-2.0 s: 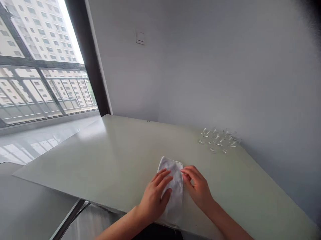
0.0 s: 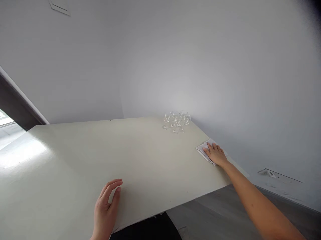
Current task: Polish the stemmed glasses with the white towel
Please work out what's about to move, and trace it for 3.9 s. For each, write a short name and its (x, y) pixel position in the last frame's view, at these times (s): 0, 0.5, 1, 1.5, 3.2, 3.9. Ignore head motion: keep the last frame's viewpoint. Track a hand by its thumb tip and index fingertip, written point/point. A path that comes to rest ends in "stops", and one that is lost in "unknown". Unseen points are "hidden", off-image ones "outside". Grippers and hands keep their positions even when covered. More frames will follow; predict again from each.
white towel: (209, 152) (184, 166) (150, 165) (151, 169) (155, 167) (155, 167)
clear stemmed glass: (166, 121) (166, 121) (166, 121) (165, 120) (72, 130) (72, 130)
clear stemmed glass: (176, 125) (176, 125) (176, 125) (176, 125) (176, 121) (112, 136)
left hand: (120, 189)/(123, 183) (129, 182)/(132, 175) (154, 133)/(154, 132) (167, 123)/(166, 122) (76, 136)/(69, 135) (115, 139)/(118, 141)
right hand: (204, 148)/(208, 143) (178, 174)/(176, 159) (147, 173)/(142, 159) (149, 173)/(143, 159) (173, 129)/(175, 128) (129, 144)/(127, 135)

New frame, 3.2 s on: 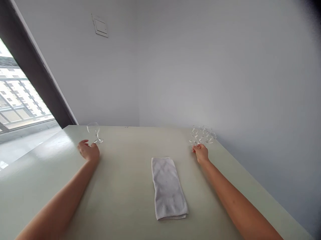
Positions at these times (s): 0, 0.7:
clear stemmed glass: (197, 137) (128, 146)
left hand: (97, 140)/(92, 138) (131, 149)/(133, 151)
right hand: (193, 146)/(195, 144) (145, 158)/(143, 148)

